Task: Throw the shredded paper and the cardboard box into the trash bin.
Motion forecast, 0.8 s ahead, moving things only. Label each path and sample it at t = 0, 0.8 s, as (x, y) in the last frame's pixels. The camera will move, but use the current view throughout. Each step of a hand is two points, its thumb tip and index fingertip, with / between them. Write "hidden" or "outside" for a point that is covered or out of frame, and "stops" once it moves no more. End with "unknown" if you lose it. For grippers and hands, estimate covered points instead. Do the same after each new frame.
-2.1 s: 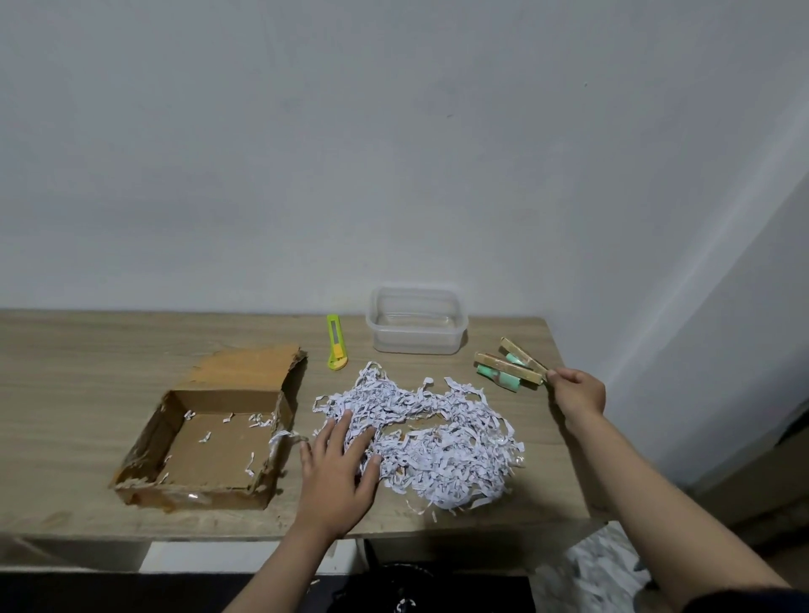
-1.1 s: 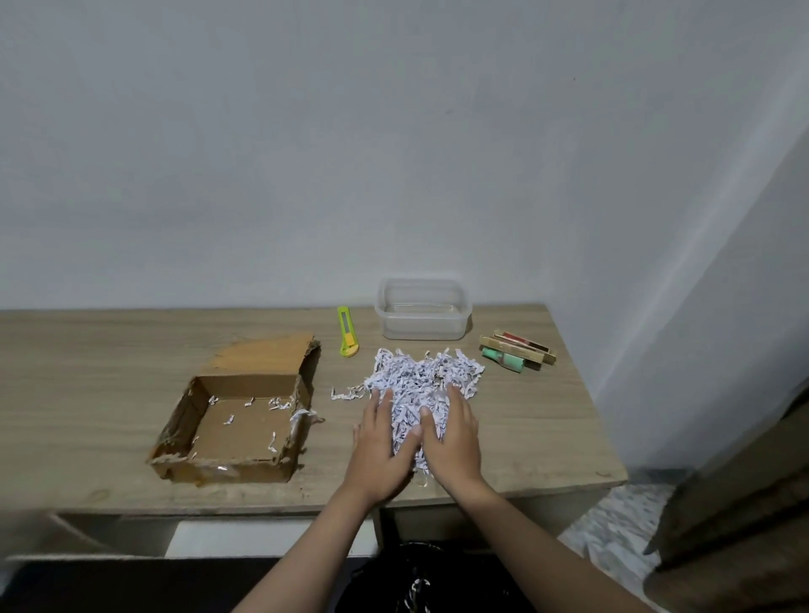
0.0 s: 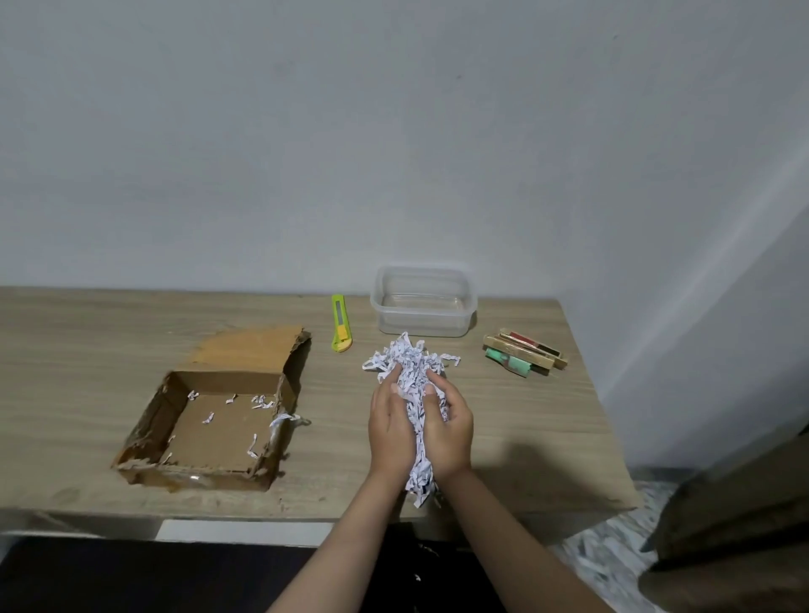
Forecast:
shredded white paper pile: (415, 398) (413, 483)
left hand: (396, 386)/(403, 363) (393, 474)/(404, 471)
right hand: (424, 389)/(420, 374) (422, 480)/(426, 469)

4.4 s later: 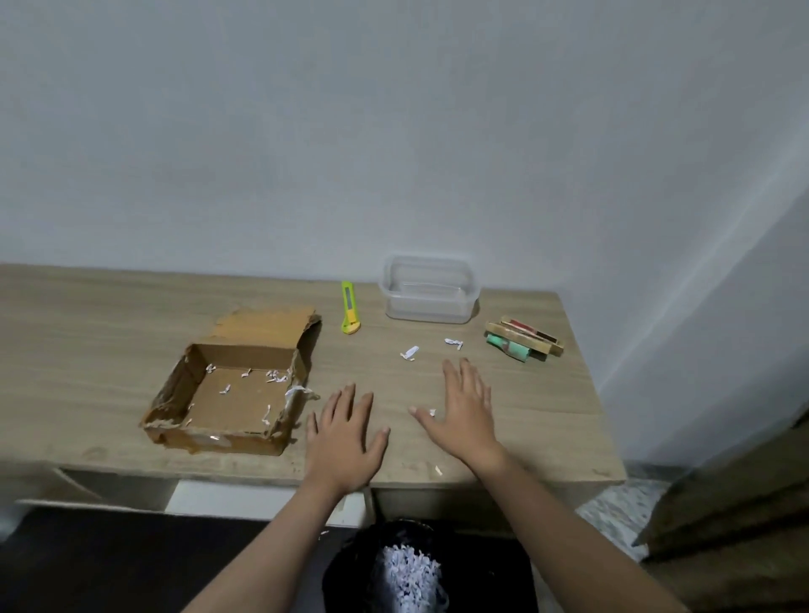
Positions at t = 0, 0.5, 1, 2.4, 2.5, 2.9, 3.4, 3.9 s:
brown cardboard box: (234, 389) (234, 389) (234, 389) (234, 389) (234, 389) (240, 388) (250, 388) (254, 388)
small white paper scraps: (431, 348) (400, 372) (435, 455) hidden hidden hidden hidden hidden
left hand: (386, 425)/(370, 390) (385, 427)/(370, 391) (386, 429)/(370, 394) (369, 439)/(364, 421) (347, 450)/(348, 430) (169, 406)/(149, 371) (192, 426)/(175, 364) (191, 427)/(168, 361)
right hand: (413, 406)/(446, 359) (398, 372)/(392, 362) (420, 472)/(417, 441) (410, 492)/(398, 484) (393, 465)/(381, 459) (295, 390)/(310, 383) (294, 354)/(288, 343) (283, 319)/(280, 321)

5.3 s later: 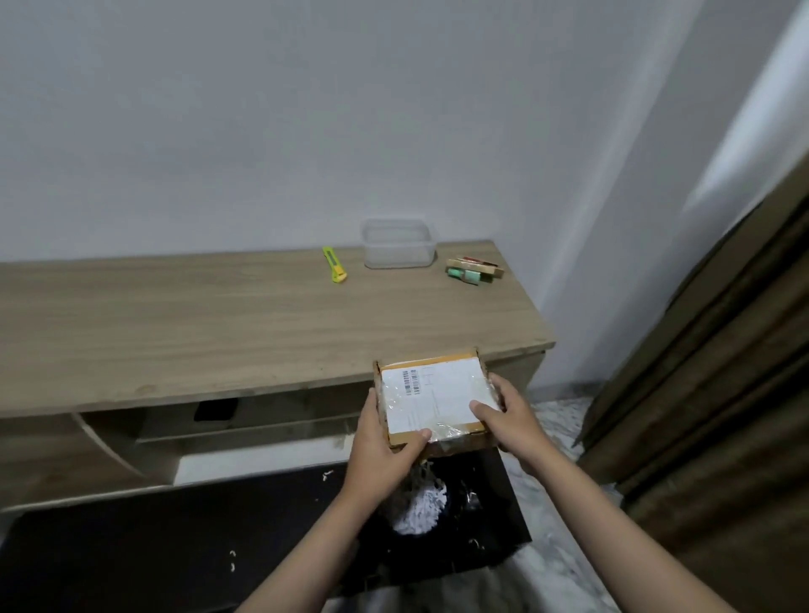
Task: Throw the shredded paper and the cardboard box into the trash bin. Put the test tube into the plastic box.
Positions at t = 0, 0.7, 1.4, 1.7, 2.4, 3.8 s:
brown cardboard box: (434, 401) (426, 475) (420, 467) (420, 467) hidden hidden
test tube with wooden clamp and green wrap: (479, 264) (479, 264) (479, 264) (479, 264) (468, 257) (390, 234)
test tube with wooden clamp and green wrap: (468, 270) (468, 270) (468, 270) (468, 270) (462, 267) (384, 241)
left hand: (429, 433)/(396, 382) (424, 461)/(385, 425) (414, 343)/(405, 320) (409, 310)/(391, 300) (409, 302)/(390, 283) (409, 298)/(389, 278)
right hand: (470, 404)/(485, 375) (466, 431)/(492, 401) (477, 328)/(478, 312) (481, 285)/(481, 272) (459, 277)/(457, 253) (390, 250)/(378, 236)

